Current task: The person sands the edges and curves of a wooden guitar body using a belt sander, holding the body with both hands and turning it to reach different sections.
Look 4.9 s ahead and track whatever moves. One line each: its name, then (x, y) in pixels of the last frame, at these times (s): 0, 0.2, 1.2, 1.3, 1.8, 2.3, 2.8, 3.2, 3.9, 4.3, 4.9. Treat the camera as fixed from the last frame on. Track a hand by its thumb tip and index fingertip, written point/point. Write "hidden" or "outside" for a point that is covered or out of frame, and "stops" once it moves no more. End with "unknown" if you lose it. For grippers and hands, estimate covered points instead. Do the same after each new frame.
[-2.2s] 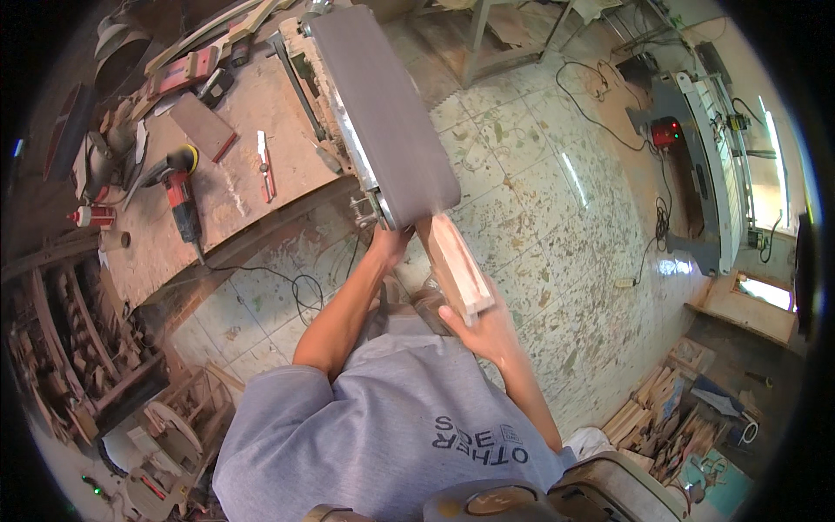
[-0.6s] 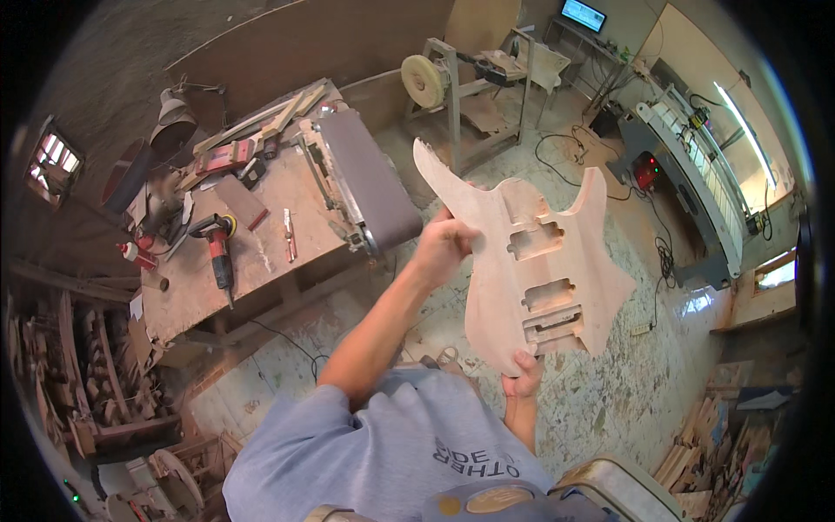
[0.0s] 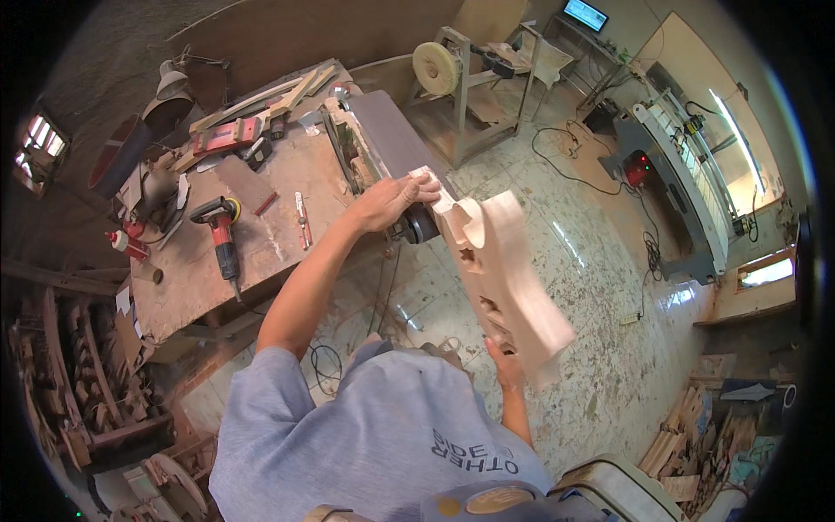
wooden guitar body: (502, 281) (493, 271) (546, 272) (559, 257) (565, 209) (495, 272) (493, 277) (526, 290) (581, 218) (604, 314) (483, 314)
left hand: (420, 184)/(436, 196) (415, 169)/(432, 180) (446, 233)/(446, 209) (447, 229)/(447, 208) (430, 199)/(446, 200) (425, 187)/(437, 177) (426, 192)/(441, 190) (436, 213)/(451, 207) (457, 230)/(457, 210) (501, 277)/(507, 269) (449, 282)/(449, 264)
right hand: (484, 344)/(496, 333) (469, 325)/(481, 313) (535, 381)/(557, 355) (547, 377)/(571, 348) (568, 337)/(608, 290) (470, 327)/(482, 322) (471, 331)/(484, 322) (504, 366)/(524, 347) (592, 332)/(622, 292) (617, 420)/(650, 381) (497, 377)/(517, 361)

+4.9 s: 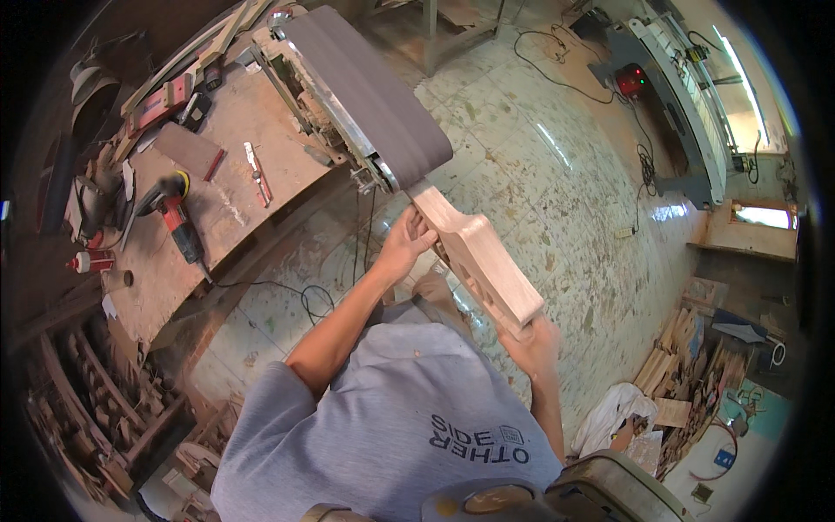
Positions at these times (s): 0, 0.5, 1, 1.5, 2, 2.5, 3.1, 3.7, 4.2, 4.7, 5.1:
wooden guitar body: (479, 261) (461, 228) (456, 225) (454, 225) (448, 220) (441, 215) (450, 218) (444, 214) (438, 219) (483, 255) (466, 234)
left hand: (436, 227)/(434, 203) (408, 196)/(405, 182) (398, 195)/(397, 192) (410, 201)/(412, 196) (411, 199)/(412, 192) (399, 186)/(405, 181) (410, 205)/(408, 200) (398, 183)/(409, 182) (397, 193)/(400, 187) (436, 228)/(424, 199) (410, 203)/(408, 184)
right hand: (499, 330)/(519, 310) (476, 281)/(495, 266) (467, 271)/(484, 259) (471, 278)/(487, 263) (470, 261)/(483, 244) (457, 241)/(463, 225) (470, 264)/(483, 241) (463, 251)/(469, 230) (455, 253)/(464, 233) (497, 324)/(517, 306) (481, 289)/(499, 275)

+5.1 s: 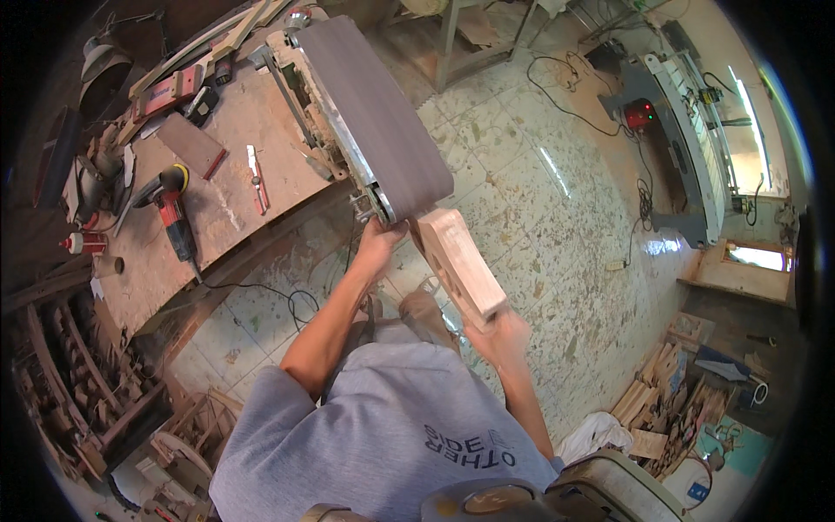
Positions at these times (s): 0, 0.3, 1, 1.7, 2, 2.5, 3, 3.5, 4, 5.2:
wooden guitar body: (458, 265) (452, 255) (451, 253) (488, 289) (468, 268) (489, 280) (462, 253) (447, 248) (451, 269) (553, 247)
left hand: (406, 228)/(407, 208) (398, 216)/(397, 209) (395, 209)/(394, 211) (431, 254)/(432, 226) (409, 236)/(411, 212) (430, 251)/(433, 226) (406, 224)/(411, 205) (395, 202)/(401, 195) (396, 224)/(403, 216) (480, 153)/(533, 196)
right hand: (468, 321)/(487, 308) (455, 300)/(472, 286) (451, 298)/(468, 287) (499, 361)/(518, 332) (481, 337)/(502, 322) (506, 358)/(524, 338) (477, 324)/(499, 309) (452, 298)/(471, 287) (461, 314)/(478, 305) (509, 324)/(506, 291)

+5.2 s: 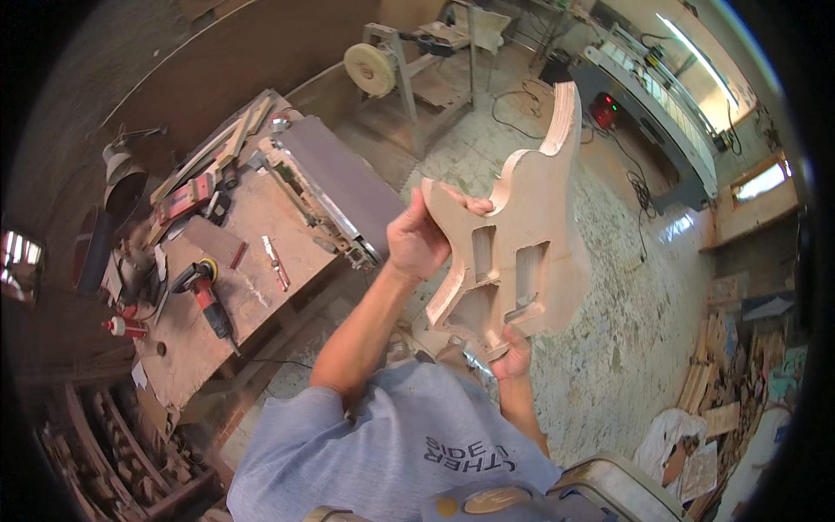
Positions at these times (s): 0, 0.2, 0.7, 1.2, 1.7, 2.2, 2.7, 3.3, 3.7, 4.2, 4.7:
wooden guitar body: (511, 241) (517, 218) (456, 226) (452, 233) (461, 230) (462, 206) (422, 165) (452, 224) (444, 219) (450, 237) (457, 227)
left hand: (411, 184)/(460, 200) (362, 164)/(408, 179) (339, 197)/(401, 210) (351, 204)/(397, 213) (406, 251)/(401, 217) (364, 219)/(401, 206) (328, 189)/(396, 191) (340, 207)/(399, 209) (343, 200)/(389, 197) (360, 220)/(404, 213) (361, 219)/(402, 213)
right hand: (509, 328)/(502, 303) (513, 311)/(522, 286) (473, 309)/(487, 288) (450, 309)/(469, 282) (475, 321)/(487, 296) (483, 301)/(497, 274) (455, 237)/(475, 205) (464, 313)/(482, 282) (443, 300)/(469, 266) (453, 315)/(476, 278) (471, 323)/(480, 295)

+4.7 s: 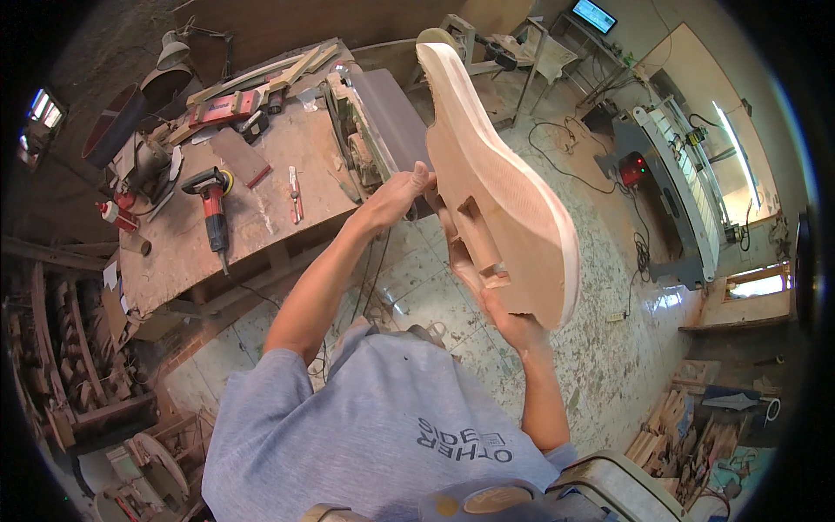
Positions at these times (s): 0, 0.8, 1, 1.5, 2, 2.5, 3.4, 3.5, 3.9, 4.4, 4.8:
wooden guitar body: (500, 202) (560, 302) (540, 323) (513, 328) (488, 334) (476, 295) (482, 276) (486, 278) (481, 269) (468, 260) (462, 260)
left hand: (420, 164)/(447, 178) (535, 267)/(541, 257) (530, 287)/(535, 273) (520, 284)/(519, 274) (475, 272)/(474, 277) (426, 273)/(446, 245) (432, 254)/(439, 229) (437, 264)/(448, 234) (431, 253)/(437, 230) (419, 222)/(423, 211) (419, 219)/(422, 213)
right hand: (486, 293)/(500, 271) (596, 359)/(585, 344) (562, 382)/(552, 373) (526, 385)/(509, 375) (478, 390)/(499, 382) (486, 336)/(504, 323) (493, 308)/(510, 293) (501, 315)/(517, 298) (497, 297)/(512, 281) (474, 286)/(488, 271) (467, 283)/(480, 271)

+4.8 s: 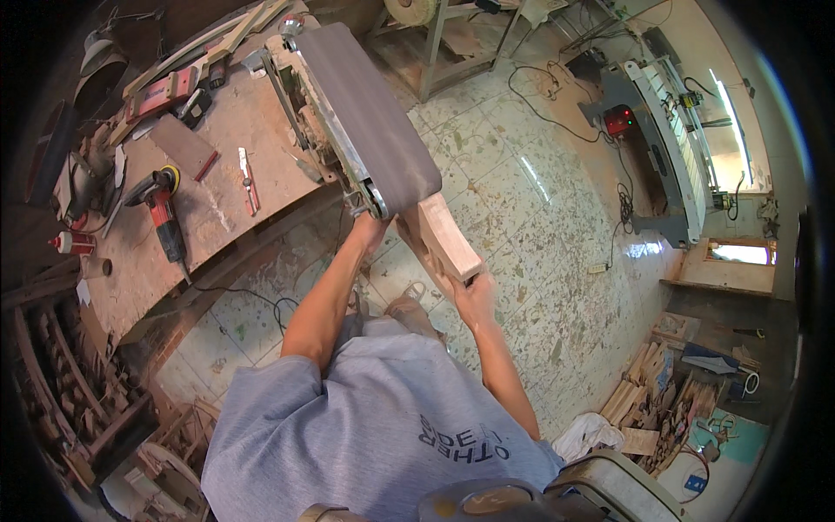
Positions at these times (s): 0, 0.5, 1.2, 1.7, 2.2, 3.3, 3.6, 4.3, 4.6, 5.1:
wooden guitar body: (441, 241) (431, 244) (418, 236) (423, 234) (430, 246) (419, 238) (460, 260) (459, 265) (430, 254) (425, 242)
left hand: (389, 195)/(393, 186) (398, 239)/(405, 216) (382, 201)/(388, 200) (383, 199)/(392, 199) (398, 240)/(403, 226) (388, 214)/(396, 219) (447, 247)/(459, 252) (435, 248)/(435, 230) (407, 248)/(399, 229) (400, 227)/(389, 215)
right hand: (448, 272)/(462, 256) (441, 269)/(455, 252) (419, 235)/(435, 224) (423, 236)/(438, 229) (439, 263)/(456, 252) (429, 261)/(443, 245) (459, 298)/(477, 273) (463, 299)/(476, 282) (439, 278)/(449, 261) (425, 244)/(436, 230)

